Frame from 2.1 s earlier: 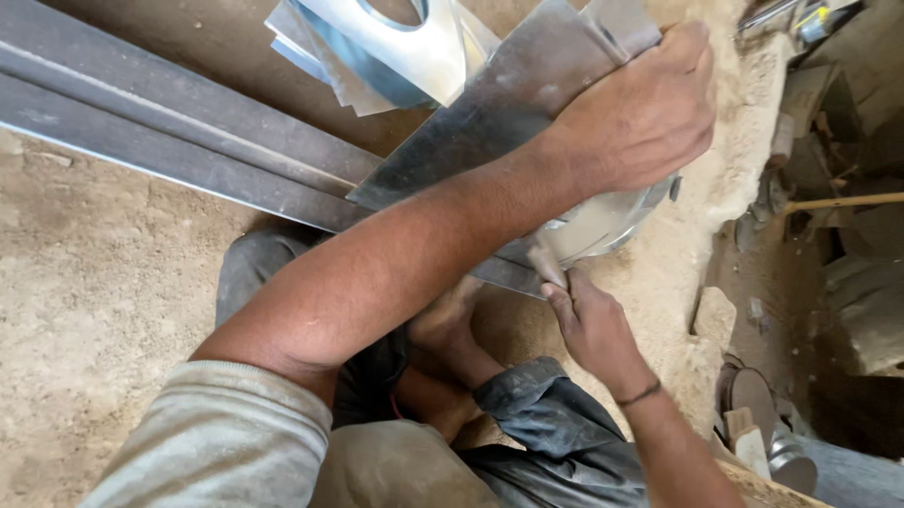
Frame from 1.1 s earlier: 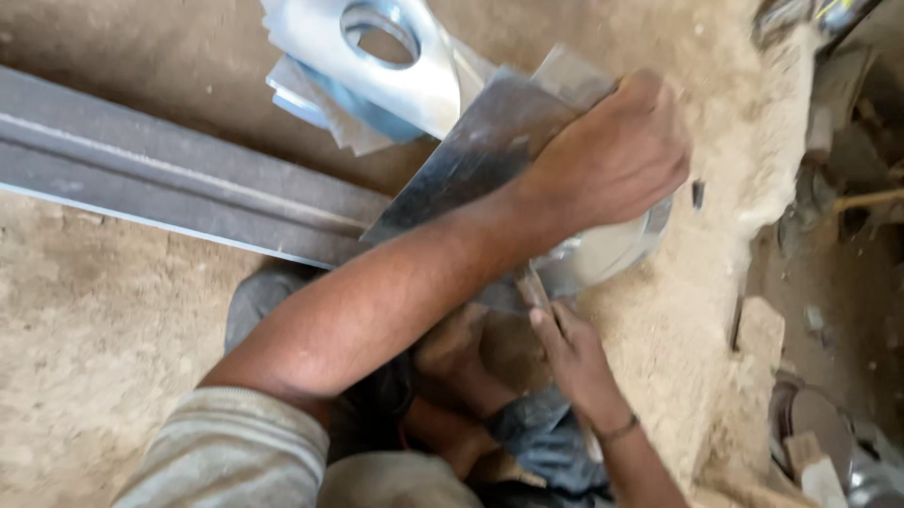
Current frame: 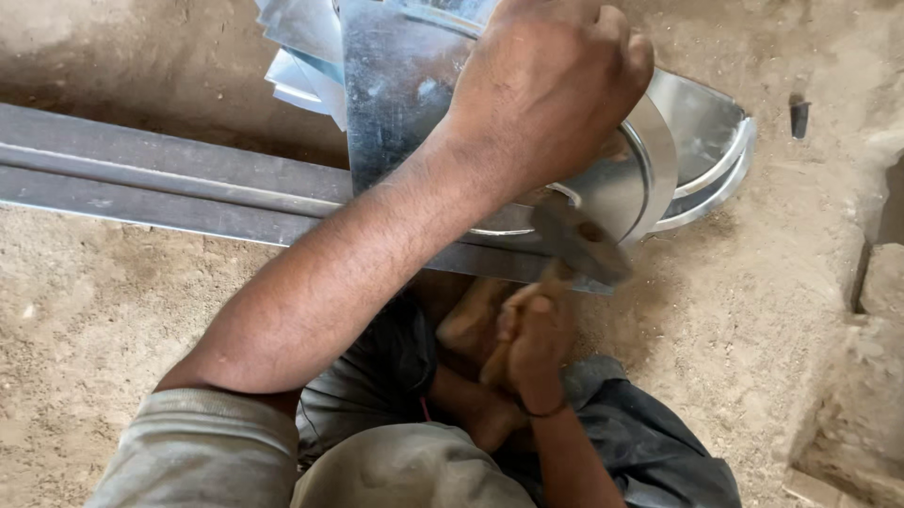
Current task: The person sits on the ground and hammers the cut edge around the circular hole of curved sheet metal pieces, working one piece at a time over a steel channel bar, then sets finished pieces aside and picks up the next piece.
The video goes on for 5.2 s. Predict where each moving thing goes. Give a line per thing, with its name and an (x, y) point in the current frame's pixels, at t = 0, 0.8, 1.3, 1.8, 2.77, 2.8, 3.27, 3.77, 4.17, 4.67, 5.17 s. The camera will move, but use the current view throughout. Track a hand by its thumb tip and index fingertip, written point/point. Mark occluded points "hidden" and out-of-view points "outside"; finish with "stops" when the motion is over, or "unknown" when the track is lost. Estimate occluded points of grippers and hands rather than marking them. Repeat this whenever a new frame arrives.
curved sheet metal piece with a round hole: (494, 127) (508, 129) (499, 128) (499, 125) (517, 119) (515, 117) (525, 126) (528, 132) (501, 113) (495, 121) (495, 111)
hammer with a wooden handle: (548, 282) (504, 268) (505, 276) (571, 278) (575, 277) (570, 274) (544, 281) (505, 273) (467, 259) (519, 264) (487, 252)
left hand: (606, 68)/(581, 70) (629, 105)/(579, 59) (634, 106)/(582, 54) (654, 95)/(588, 51) (658, 113)/(611, 60) (660, 114)/(614, 59) (655, 118)/(621, 42) (633, 90)/(601, 10) (586, 105)/(539, 48) (591, 96)/(550, 38) (589, 95)/(555, 30)
right hand: (534, 288)/(514, 305) (504, 280)/(482, 301) (516, 279)/(511, 294) (543, 276)/(542, 280) (568, 280)/(583, 263) (564, 281)/(581, 273) (543, 278)/(523, 289) (517, 268)/(485, 287) (477, 254)/(455, 282) (520, 260)/(490, 269) (478, 258)/(462, 276)

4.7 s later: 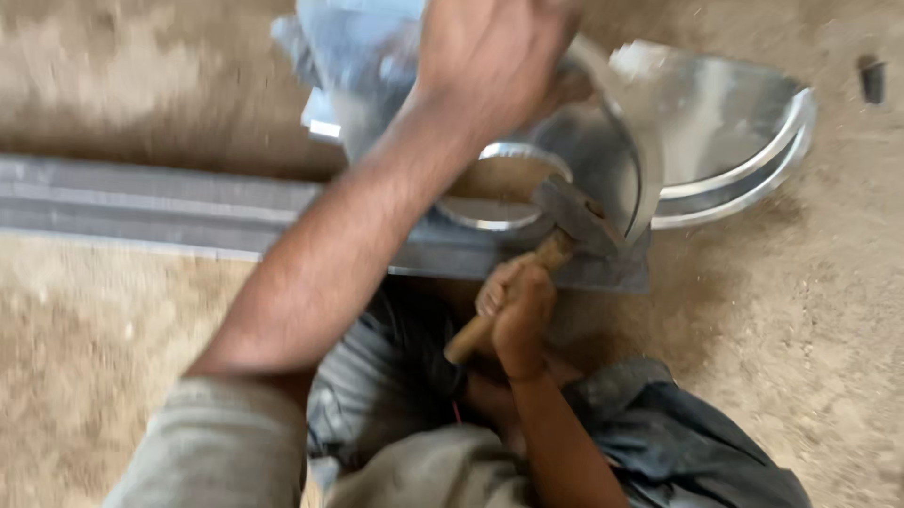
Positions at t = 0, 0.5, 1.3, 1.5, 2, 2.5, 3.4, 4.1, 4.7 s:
curved sheet metal piece with a round hole: (487, 127) (487, 118) (480, 122) (478, 128) (491, 128) (488, 106) (516, 107) (521, 103) (526, 95)
hammer with a wooden handle: (537, 265) (505, 256) (511, 270) (534, 269) (509, 276) (477, 256) (484, 263) (513, 254) (514, 254)
left hand: (579, 90)/(528, 42) (577, 89)/(533, 33) (593, 76)/(529, 33) (589, 98)/(535, 48) (411, 119)/(346, 88) (416, 127)/(393, 114) (429, 121)/(409, 113) (440, 118)/(418, 104) (450, 118)/(430, 108)
right hand: (536, 261)/(508, 272) (496, 262)/(483, 281) (499, 276)/(512, 291) (521, 273)/(523, 286) (492, 272)/(491, 280) (485, 254)/(466, 280) (486, 249)/(474, 272) (509, 247)/(490, 267) (509, 246)/(496, 270)

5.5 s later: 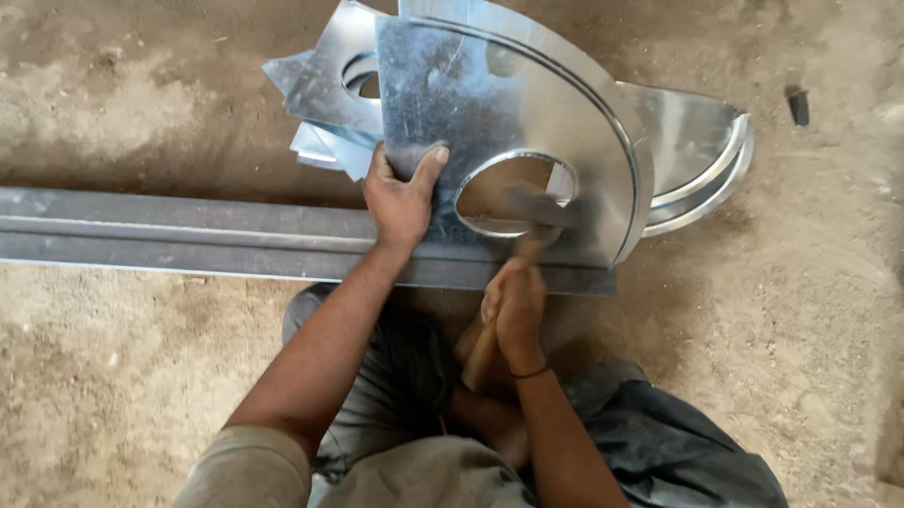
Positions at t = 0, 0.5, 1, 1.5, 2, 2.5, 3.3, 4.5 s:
curved sheet metal piece with a round hole: (508, 138) (512, 126) (508, 123) (515, 138) (522, 143) (540, 161) (582, 205) (535, 173)
hammer with a wooden handle: (517, 268) (534, 268) (526, 276) (556, 282) (559, 265) (542, 275) (527, 293) (518, 292)
left hand: (440, 145)/(417, 138) (445, 146)/(423, 135) (444, 148)/(424, 140) (446, 155)/(427, 148) (452, 166)/(433, 160) (568, 193)/(523, 146) (504, 182)/(450, 175) (561, 127)/(499, 145)
right hand: (527, 256)/(513, 277) (526, 261)/(518, 283) (511, 274)/(509, 289) (539, 269)/(544, 279) (544, 273)/(556, 281) (529, 278)/(537, 283) (514, 299)/(508, 304) (512, 313)/(508, 326)

